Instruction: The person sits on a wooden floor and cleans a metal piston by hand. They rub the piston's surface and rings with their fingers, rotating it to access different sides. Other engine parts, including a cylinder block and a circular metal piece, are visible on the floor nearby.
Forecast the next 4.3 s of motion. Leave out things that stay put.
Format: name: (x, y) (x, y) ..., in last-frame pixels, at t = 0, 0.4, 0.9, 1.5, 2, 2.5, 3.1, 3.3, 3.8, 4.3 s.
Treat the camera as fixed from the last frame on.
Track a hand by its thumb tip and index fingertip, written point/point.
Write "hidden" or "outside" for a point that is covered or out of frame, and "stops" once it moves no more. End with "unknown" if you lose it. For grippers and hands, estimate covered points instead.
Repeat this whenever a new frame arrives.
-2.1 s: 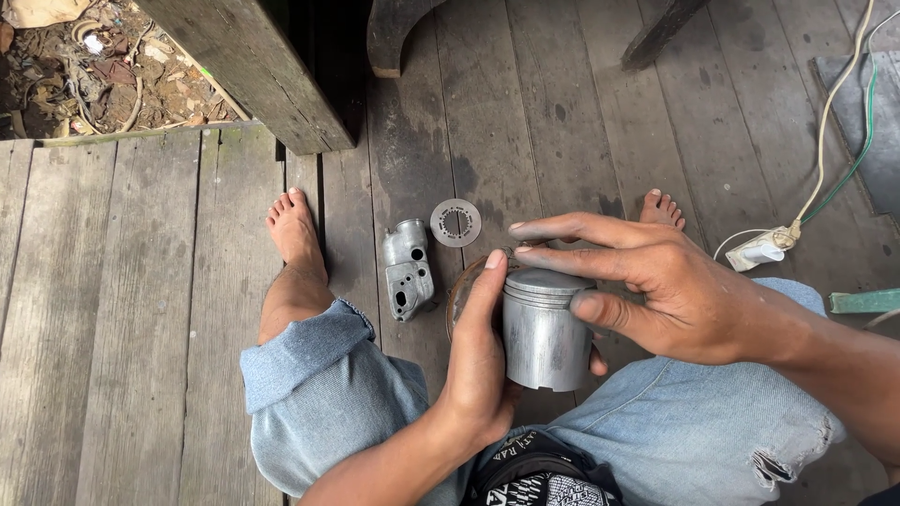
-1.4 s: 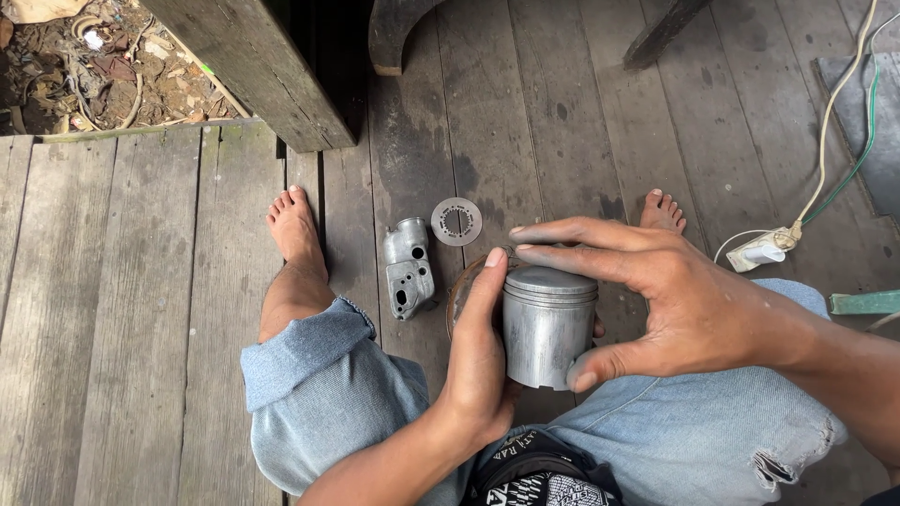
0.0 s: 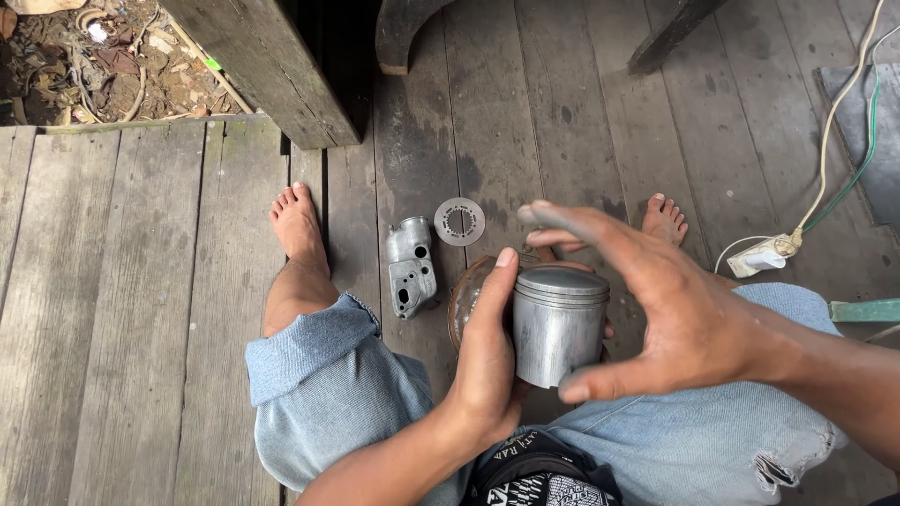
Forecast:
left hand: (506, 257)/(571, 271) (505, 254)/(575, 267) (507, 263)/(565, 278) (517, 261)/(582, 287) (506, 259)/(574, 280) (501, 256)/(582, 279) (495, 257)/(584, 285) (494, 258)/(574, 277) (499, 261)/(564, 270) (495, 262)/(564, 275)
right hand: (572, 404)/(542, 206) (575, 410)/(549, 199) (569, 365)/(565, 176) (575, 317)/(577, 151) (557, 349)/(539, 204) (579, 312)/(539, 267) (581, 295)/(535, 271) (577, 314)/(535, 267) (581, 329)/(532, 266) (579, 328)/(532, 268)

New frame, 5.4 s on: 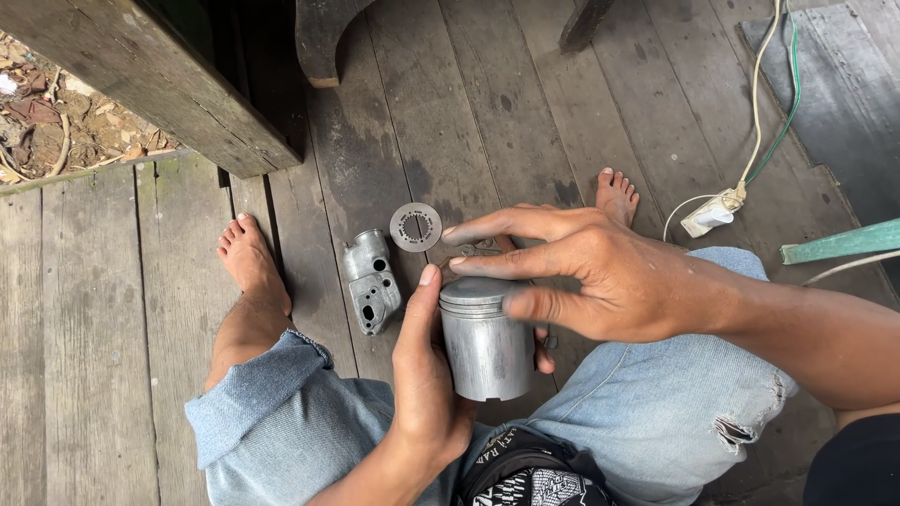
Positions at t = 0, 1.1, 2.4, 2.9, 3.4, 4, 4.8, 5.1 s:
silver metal piston: (488, 339) (451, 347) (351, 269) (634, 244) (551, 370) (502, 384) (516, 408) (503, 398)
left hand: (426, 272)/(513, 275) (380, 266)/(487, 272) (185, 216)/(365, 154) (518, 112)/(686, 140) (463, 250)/(596, 249) (457, 298)/(532, 330) (488, 339)/(528, 325) (468, 329)/(504, 314)
right hand: (513, 315)/(459, 277) (470, 311)/(416, 279) (324, 205)/(230, 197) (774, 141)/(561, 128) (650, 352)/(525, 265) (566, 391)/(492, 307) (569, 415)/(492, 331) (558, 400)/(483, 320)

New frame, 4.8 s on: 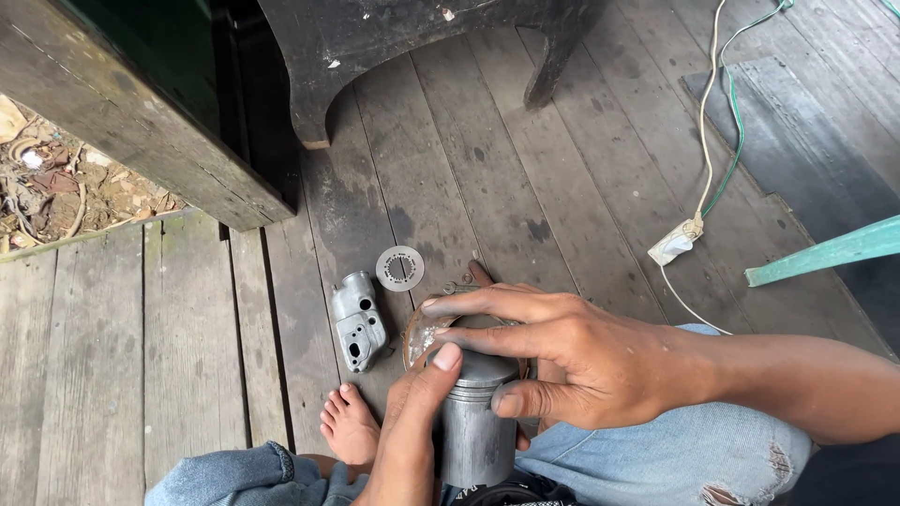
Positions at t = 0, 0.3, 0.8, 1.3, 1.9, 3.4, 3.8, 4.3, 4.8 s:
silver metal piston: (478, 419) (470, 412) (480, 387) (460, 410) (410, 330) (430, 436) (479, 431) (481, 436) (468, 442)
left hand: (447, 355)/(491, 344) (433, 349)/(473, 336) (450, 329)/(479, 323) (420, 399)/(417, 387) (350, 269)/(416, 240) (376, 371)/(460, 363) (440, 360)/(501, 357) (447, 366)/(500, 373) (432, 369)/(484, 368)
right hand: (502, 412)/(442, 345) (493, 400)/(436, 337) (499, 333)/(444, 284) (492, 371)/(444, 319) (421, 342)/(379, 264) (444, 426)/(395, 367) (512, 411)/(459, 364) (510, 438)/(457, 369) (487, 428)/(438, 370)

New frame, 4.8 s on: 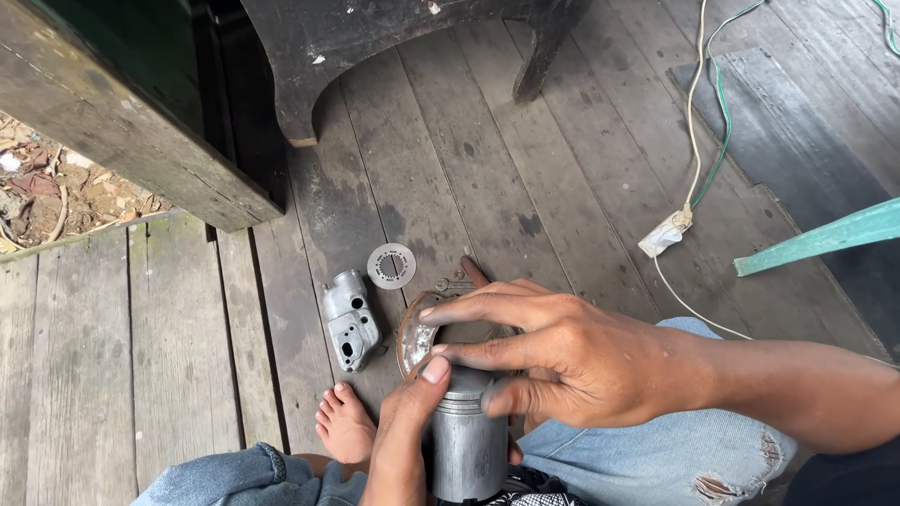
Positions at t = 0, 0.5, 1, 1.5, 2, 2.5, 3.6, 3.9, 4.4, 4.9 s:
silver metal piston: (468, 436) (467, 435) (470, 433) (471, 429) (474, 408) stops
left hand: (432, 365)/(482, 364) (431, 367)/(480, 369) (434, 365)/(485, 364) (438, 361)/(492, 370) (527, 434)/(513, 368) (526, 428)/(500, 363) (529, 433)/(500, 360) (529, 434)/(501, 361) (514, 434)/(491, 353) (539, 449)/(498, 360)
right hand: (494, 419)/(443, 366) (493, 408)/(448, 370) (489, 400)/(438, 367) (488, 393)/(443, 365) (496, 408)/(444, 363) (492, 377)/(446, 357) (495, 427)/(441, 364) (495, 429)/(441, 363) (480, 428)/(432, 357) (492, 427)/(441, 358)

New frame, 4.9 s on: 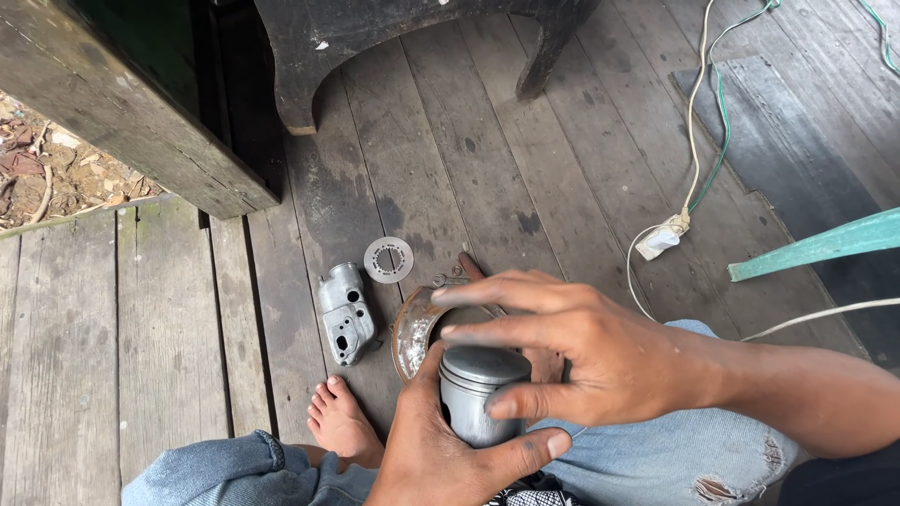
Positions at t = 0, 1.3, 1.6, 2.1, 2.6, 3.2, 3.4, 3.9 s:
left hand: (549, 442)/(507, 352) (428, 346)/(458, 345) (429, 346)/(479, 347) (425, 351)/(468, 347) (427, 349)/(476, 342) (433, 349)/(487, 345) (435, 346)/(490, 348) (438, 350)/(497, 351)
right hand: (502, 418)/(451, 347) (500, 445)/(439, 317) (499, 437)/(438, 308) (490, 411)/(437, 314) (499, 403)/(448, 329) (499, 378)/(448, 311) (506, 383)/(458, 318) (505, 416)/(449, 316)

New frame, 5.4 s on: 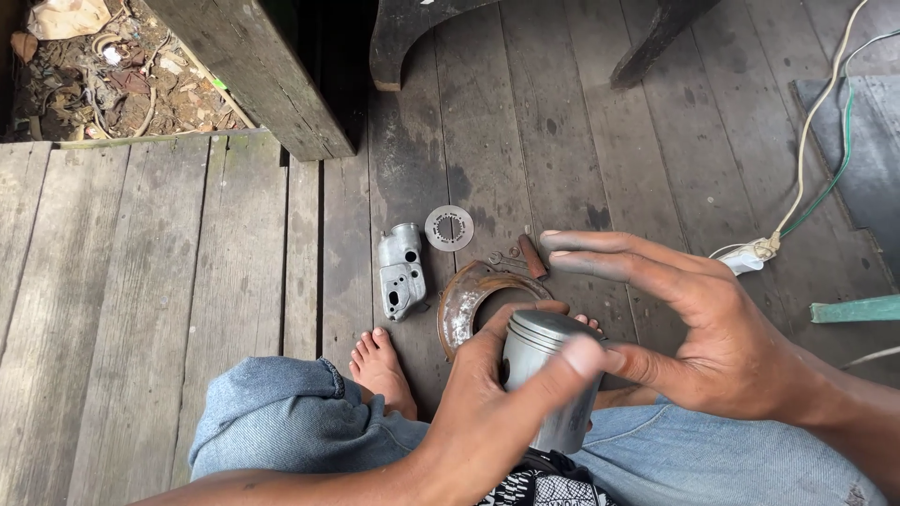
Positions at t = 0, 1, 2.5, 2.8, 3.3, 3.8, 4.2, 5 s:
left hand: (577, 355)/(565, 319) (580, 418)/(553, 301) (559, 403)/(533, 323) (551, 401)/(532, 319) (555, 401)/(533, 305) (556, 414)/(536, 317) (562, 413)/(547, 319) (505, 312)/(562, 321)
right hand: (594, 367)/(560, 262) (564, 357)/(513, 275) (547, 346)/(501, 260) (539, 336)/(497, 242) (531, 325)/(499, 230) (538, 334)/(500, 240) (542, 346)/(495, 256) (547, 386)/(511, 255)

